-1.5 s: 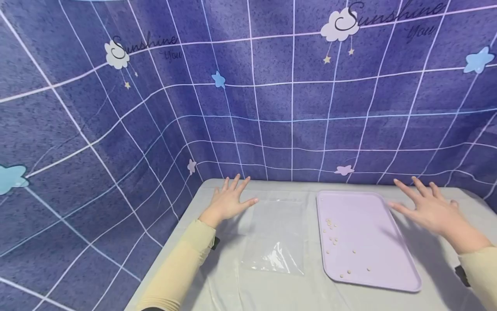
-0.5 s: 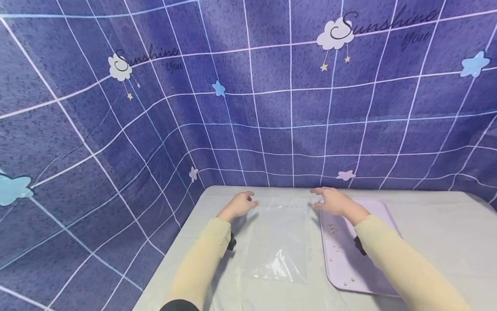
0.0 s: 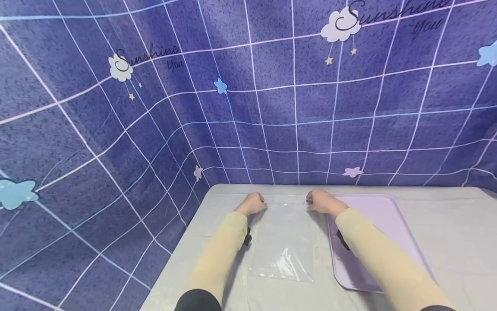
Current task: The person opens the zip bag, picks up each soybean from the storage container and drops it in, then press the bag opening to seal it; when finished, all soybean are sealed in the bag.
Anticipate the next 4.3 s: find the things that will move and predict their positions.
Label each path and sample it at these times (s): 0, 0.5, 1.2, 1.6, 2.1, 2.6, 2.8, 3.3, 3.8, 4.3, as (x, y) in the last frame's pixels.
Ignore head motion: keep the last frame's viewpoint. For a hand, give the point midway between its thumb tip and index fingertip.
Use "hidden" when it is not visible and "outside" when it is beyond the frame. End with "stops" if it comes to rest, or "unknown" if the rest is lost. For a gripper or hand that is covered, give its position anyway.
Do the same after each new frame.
clear plastic zip bag: (283, 240) (285, 241) (285, 240) (285, 241) (288, 247) (290, 250) (290, 252) (293, 253) (292, 255) (296, 247)
left hand: (260, 204) (259, 206) (258, 198) (253, 192) (276, 210) (281, 210) (282, 211) (287, 213) (287, 218) (285, 226)
right hand: (303, 204) (304, 205) (308, 199) (311, 204) (308, 211) (309, 213) (311, 214) (294, 211) (291, 213) (307, 202)

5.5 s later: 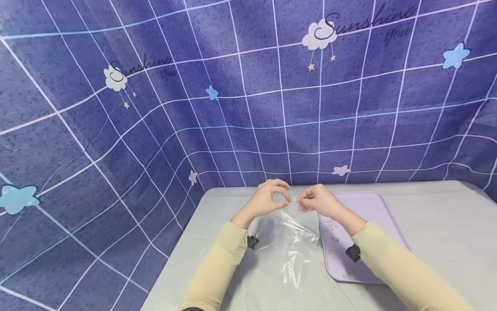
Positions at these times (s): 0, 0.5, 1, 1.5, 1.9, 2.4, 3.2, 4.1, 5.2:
soybean: hidden hidden hidden (327, 206) (323, 204) (312, 200) (294, 204) hidden hidden
soybean: hidden hidden (328, 221) (328, 221) (328, 221) (328, 221) (328, 221) (329, 221) (290, 211)
right hand: (294, 202) (296, 203) (335, 211) (322, 204) (319, 201) (307, 199) (292, 204) (326, 221) (286, 210)

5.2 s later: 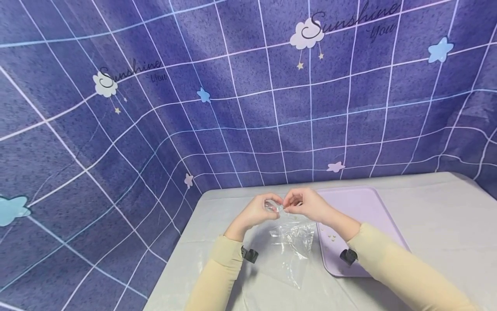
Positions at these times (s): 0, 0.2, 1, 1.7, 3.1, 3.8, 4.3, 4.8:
soybean: hidden hidden (323, 215) (313, 205) hidden hidden hidden hidden
soybean: hidden hidden hidden (327, 220) (327, 220) (325, 221) (324, 218) (291, 206)
right hand: (280, 208) (283, 206) (318, 215) (308, 209) (322, 216) (321, 222) (319, 217) (287, 205)

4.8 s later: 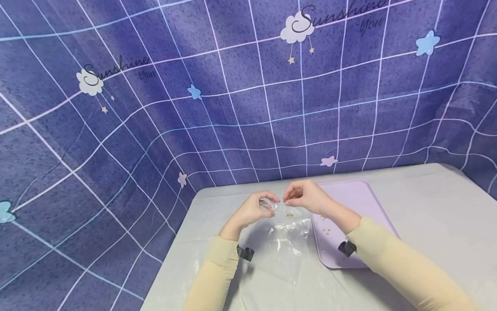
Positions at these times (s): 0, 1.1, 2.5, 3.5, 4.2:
soybean: hidden (324, 218) hidden (321, 219) (289, 201)
right hand: (281, 201) (313, 216) (292, 196) (320, 221) (286, 201)

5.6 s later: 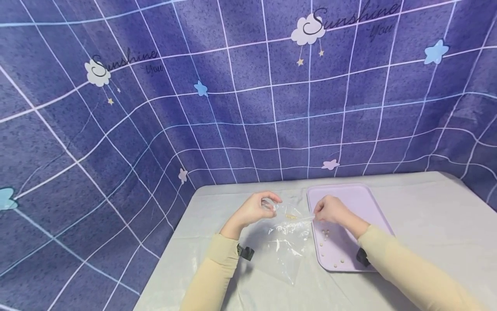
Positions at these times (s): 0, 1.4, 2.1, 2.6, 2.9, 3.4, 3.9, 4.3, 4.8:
soybean: (324, 231) (324, 231) (324, 228) (299, 199) (282, 210) hidden hidden hidden hidden
soybean: (328, 231) hidden hidden hidden hidden hidden (322, 228) (320, 228) (289, 206)
right hand: (311, 217) (322, 225) (324, 230) (297, 204) (280, 210) (312, 213) (319, 231) (316, 226) (285, 205)

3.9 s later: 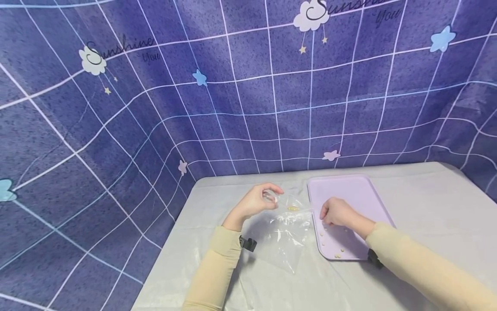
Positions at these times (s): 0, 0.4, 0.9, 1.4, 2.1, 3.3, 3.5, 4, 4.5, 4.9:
soybean: (322, 219) (321, 219) (290, 197) hidden hidden hidden hidden hidden hidden hidden
soybean: (327, 226) (327, 226) (327, 226) (327, 226) (323, 228) (291, 199) hidden hidden hidden hidden
soybean: (345, 231) (345, 231) (345, 231) (345, 231) (345, 231) (345, 231) (345, 231) (345, 231) (343, 231) (320, 198)
right hand: (320, 223) (317, 217) (286, 197) (305, 196) (322, 229) (289, 200) (307, 203) (341, 233) (342, 231) (316, 202)

